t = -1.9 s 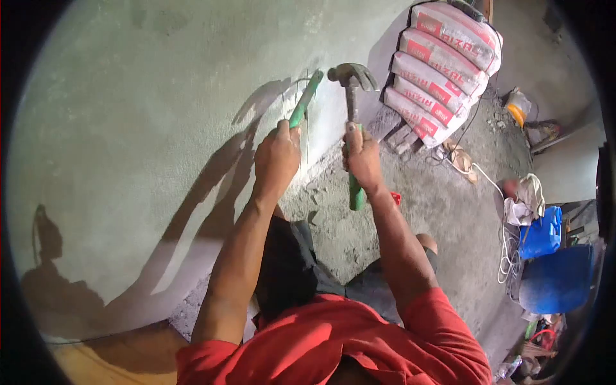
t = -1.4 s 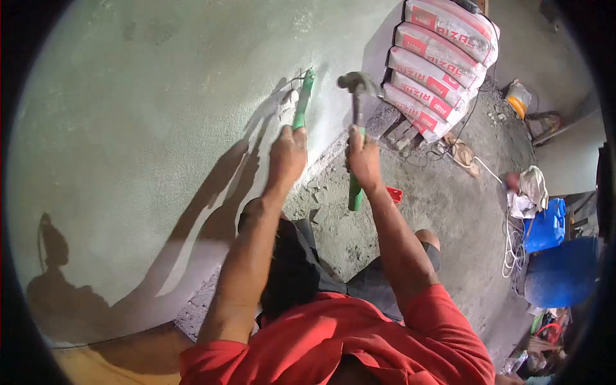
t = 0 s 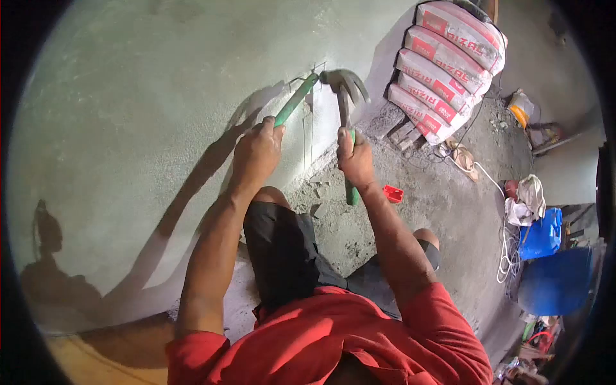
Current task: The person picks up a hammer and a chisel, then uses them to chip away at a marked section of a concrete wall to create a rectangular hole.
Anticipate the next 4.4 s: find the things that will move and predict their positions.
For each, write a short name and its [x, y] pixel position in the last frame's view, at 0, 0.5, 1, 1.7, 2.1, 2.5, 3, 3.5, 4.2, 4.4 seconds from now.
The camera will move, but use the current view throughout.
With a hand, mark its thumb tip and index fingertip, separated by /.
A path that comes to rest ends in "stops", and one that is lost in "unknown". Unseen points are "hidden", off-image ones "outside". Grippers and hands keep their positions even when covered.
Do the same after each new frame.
claw hammer with green grip: [346, 121] [345, 139] [392, 144] [357, 108] [445, 113] [398, 115] [354, 112] [354, 117] [379, 152] [388, 142]
green-handled chisel: [289, 108] [300, 113] [314, 115] [311, 97] [343, 140] [300, 78] [305, 73] [302, 74] [308, 136] [293, 94]
left hand: [281, 126]/[272, 122] [298, 127]/[288, 129] [311, 129]/[301, 135] [311, 111]/[298, 115] [331, 155]/[322, 150] [291, 87]/[278, 84] [290, 77]/[278, 76] [289, 77]/[277, 75] [298, 145]/[291, 133] [283, 103]/[271, 100]
right hand: [339, 134]/[344, 143] [338, 144]/[342, 155] [391, 150]/[384, 160] [354, 113]/[349, 126] [447, 122]/[418, 128] [398, 122]/[384, 135] [353, 110]/[350, 123] [356, 115]/[350, 127] [374, 150]/[368, 166] [386, 142]/[376, 158]

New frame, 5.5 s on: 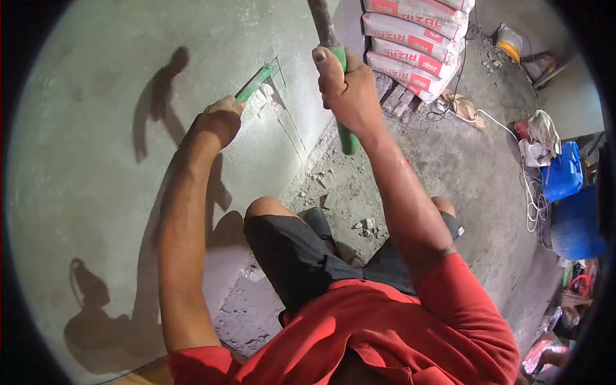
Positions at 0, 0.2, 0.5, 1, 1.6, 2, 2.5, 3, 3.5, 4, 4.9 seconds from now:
claw hammer with green grip: [331, 46] [316, 106] [364, 101] [355, 103] [349, 121] [313, 126] [358, 93] [366, 122] [345, 143] [331, 136] [320, 108]
green-handled chisel: [246, 91] [254, 102] [259, 111] [272, 98] [254, 117] [253, 121] [287, 87] [270, 120] [265, 118] [269, 118] [264, 115]
left hand: [238, 99]/[229, 106] [248, 108]/[238, 113] [258, 126]/[249, 126] [269, 110]/[253, 109] [254, 138]/[247, 140] [253, 137]/[248, 141] [293, 91]/[311, 103] [273, 132]/[274, 145] [270, 132]/[277, 142] [273, 128]/[276, 140] [268, 126]/[273, 135]
right hand: [315, 55]/[321, 70] [309, 104]/[322, 112] [358, 102]/[358, 121] [355, 104]/[348, 126] [345, 129]/[342, 143] [302, 132]/[309, 136] [333, 111]/[333, 120] [367, 136]/[352, 142] [329, 154]/[335, 144] [319, 146]/[332, 141] [307, 118]/[322, 121]

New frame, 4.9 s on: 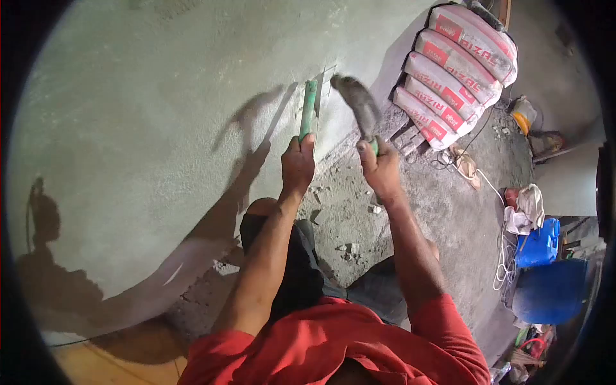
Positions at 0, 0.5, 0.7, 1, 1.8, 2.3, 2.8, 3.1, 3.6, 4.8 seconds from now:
claw hammer with green grip: [371, 135] [378, 133] [376, 145] [389, 144] [401, 153] [359, 117] [354, 127] [375, 158] [412, 135] [420, 86]
green-handled chisel: [307, 118] [308, 118] [309, 118] [347, 146] [282, 105] [280, 105] [282, 106] [293, 127] [283, 106] [278, 97]
left hand: [309, 131]/[307, 142] [311, 132]/[310, 142] [311, 131]/[309, 140] [342, 123]/[355, 147] [275, 116]/[260, 113] [277, 115]/[262, 115] [279, 116]/[263, 118] [298, 153]/[284, 151] [278, 120]/[260, 115] [268, 107]/[249, 107]
right hand: [357, 140]/[365, 147] [364, 137]/[372, 142] [357, 144]/[364, 148] [380, 139]/[385, 140] [398, 167]/[390, 166] [353, 121]/[364, 125] [348, 134]/[358, 133] [366, 165]/[368, 169] [408, 141]/[397, 150] [409, 84]/[403, 97]

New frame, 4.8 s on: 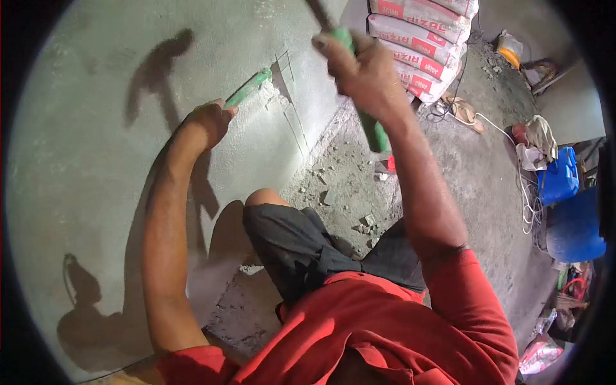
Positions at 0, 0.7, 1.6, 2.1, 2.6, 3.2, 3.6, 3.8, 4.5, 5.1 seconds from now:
claw hammer with green grip: [335, 37] [332, 61] [360, 104] [308, 101] [310, 92] [309, 103] [374, 122] [387, 124] [371, 120] [317, 103]
green-handled chisel: [238, 96] [240, 100] [263, 117] [263, 113] [262, 111] [264, 116] [320, 161] [316, 124] [272, 121] [267, 113]
left hand: [231, 107]/[217, 113] [231, 111]/[221, 115] [268, 133]/[262, 138] [268, 124]/[265, 136] [266, 123]/[265, 134] [270, 126]/[267, 139] [317, 164]/[313, 165] [318, 139]/[312, 142] [279, 136]/[270, 139] [277, 124]/[270, 131]
right hand: [318, 39]/[329, 54] [310, 69]/[328, 70] [356, 107]/[358, 127] [302, 101]/[321, 102] [300, 92]/[316, 95] [301, 105]/[321, 102] [363, 123]/[370, 136] [380, 123]/[380, 138] [362, 129]/[362, 139] [306, 107]/[324, 108]

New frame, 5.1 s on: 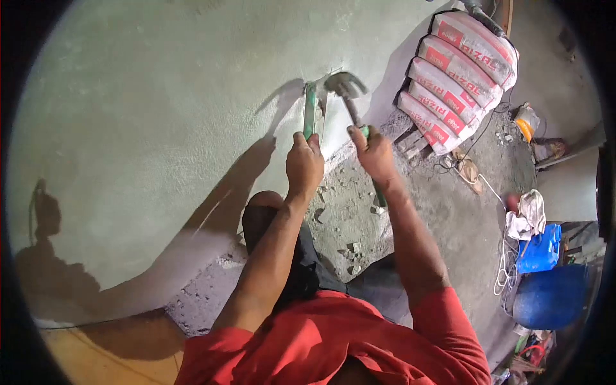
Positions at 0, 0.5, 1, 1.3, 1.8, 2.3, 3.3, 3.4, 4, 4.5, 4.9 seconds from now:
claw hammer with green grip: [360, 127] [366, 119] [366, 127] [400, 157] [409, 142] [366, 122] [408, 129] [410, 124] [404, 113] [413, 130] [434, 135]
green-handled chisel: [309, 119] [306, 116] [304, 115] [328, 166] [314, 115] [309, 113] [316, 112] [316, 113] [325, 131] [333, 122] [330, 90]
left hand: [315, 133]/[305, 137] [310, 126]/[298, 130] [310, 128]/[294, 134] [322, 173]/[312, 169] [313, 131]/[299, 131] [313, 126]/[297, 130] [316, 126]/[305, 130] [318, 125]/[306, 129] [325, 142]/[314, 144] [332, 135]/[321, 137] [328, 99]/[311, 95]
right hand: [350, 128]/[362, 134] [356, 120]/[369, 128] [359, 125]/[366, 133] [397, 152]/[391, 167] [409, 140]/[398, 157] [358, 123]/[364, 132] [398, 127]/[395, 141] [398, 123]/[394, 135] [394, 113]/[390, 128] [406, 129]/[401, 145] [429, 135]/[421, 151]

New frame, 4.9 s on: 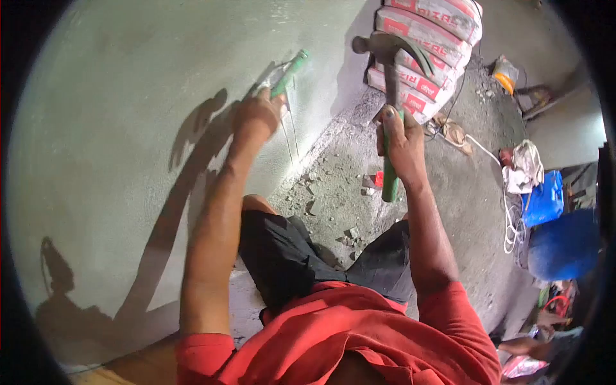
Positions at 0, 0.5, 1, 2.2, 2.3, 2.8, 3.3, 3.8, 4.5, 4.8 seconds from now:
claw hammer with green grip: [393, 104] [399, 102] [364, 85] [384, 124] [385, 115] [341, 87] [376, 114] [391, 39] [331, 90] [369, 134]
green-handled chisel: [281, 85] [287, 52] [292, 52] [287, 55] [287, 54] [285, 57] [279, 73] [277, 74] [280, 73] [319, 162]
left hand: [280, 94]/[265, 94] [284, 55]/[272, 54] [286, 51]/[269, 48] [279, 57]/[267, 59] [278, 56]/[265, 55] [277, 61]/[266, 62] [275, 81]/[262, 78] [274, 81]/[260, 87] [280, 77]/[266, 83] [314, 168]/[307, 164]
right hand: [386, 106]/[383, 123] [397, 101]/[386, 116] [358, 78]/[353, 96] [388, 121]/[374, 139] [387, 114]/[375, 132] [335, 83]/[338, 103] [373, 112]/[368, 130] [374, 37]/[377, 54] [324, 90]/[338, 96] [362, 133]/[364, 150]

